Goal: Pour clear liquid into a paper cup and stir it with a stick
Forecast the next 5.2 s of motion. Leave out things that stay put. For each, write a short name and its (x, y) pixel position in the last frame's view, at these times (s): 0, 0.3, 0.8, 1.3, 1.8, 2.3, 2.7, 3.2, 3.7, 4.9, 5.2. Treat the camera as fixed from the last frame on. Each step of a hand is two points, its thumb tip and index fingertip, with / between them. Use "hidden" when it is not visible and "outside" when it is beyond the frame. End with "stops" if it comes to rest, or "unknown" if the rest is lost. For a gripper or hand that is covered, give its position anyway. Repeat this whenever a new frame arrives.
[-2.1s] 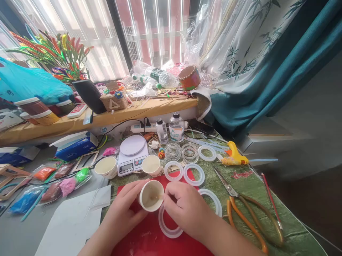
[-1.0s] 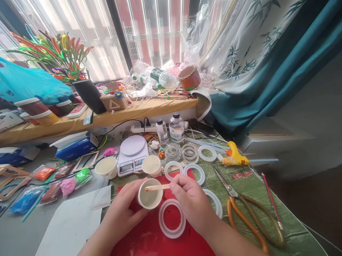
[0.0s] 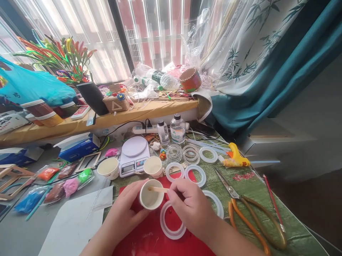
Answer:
wooden stirring stick: (158, 190) (155, 195) (158, 190) (157, 199) (156, 195) (156, 194) (161, 190) (160, 198) (160, 191) stops
right hand: (169, 190)/(175, 204) (166, 191)/(173, 204) (170, 185)/(175, 199) (165, 194)/(173, 205) (166, 192)/(173, 204) (166, 194)/(173, 204) (168, 192)/(177, 204) (167, 197)/(171, 208) (169, 193)/(171, 202) stops

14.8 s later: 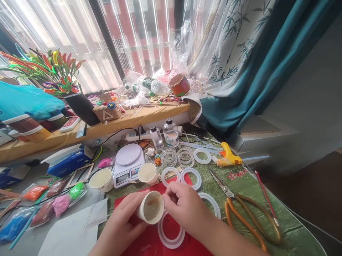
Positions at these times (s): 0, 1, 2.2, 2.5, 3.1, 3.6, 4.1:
wooden stirring stick: (158, 200) (158, 208) (153, 217) (158, 199) (152, 209) (158, 204) (158, 207)
left hand: (148, 215)/(151, 195) (150, 218)/(151, 194) (143, 221)/(150, 196) (141, 220)/(150, 196) (145, 220)/(151, 197) (147, 219)/(152, 198) (149, 219)/(152, 197)
right hand: (165, 200)/(171, 206) (165, 203)/(172, 209) (161, 221)/(171, 225) (164, 200)/(173, 209) (164, 211)/(170, 215) (166, 203)/(171, 208) (166, 205)/(170, 209)

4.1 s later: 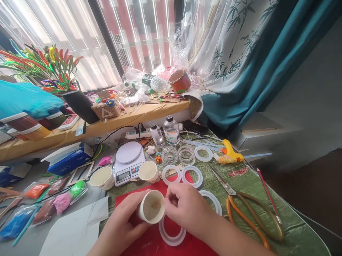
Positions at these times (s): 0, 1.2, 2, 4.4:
white paper mixing cup: (152, 207) (147, 204) (128, 228) (131, 228)
wooden stirring stick: (159, 205) (153, 198) (134, 224) (134, 224)
left hand: (150, 217)/(152, 195) (144, 212)/(145, 192) (139, 233)/(130, 214) (112, 224)/(115, 208)
right hand: (167, 203)/(171, 207) (158, 197)/(167, 205) (165, 200)/(165, 206) (185, 141)/(188, 138)

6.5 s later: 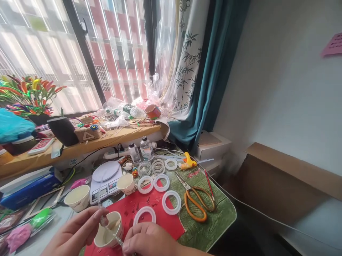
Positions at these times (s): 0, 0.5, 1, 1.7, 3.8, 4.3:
thin silvery strip: (111, 233) (102, 220) (108, 228) (94, 215) (57, 218) (17, 246)
right hand: (111, 246)/(127, 253) (135, 234)/(143, 235) (122, 239)/(132, 244) (179, 195)/(171, 193) unknown

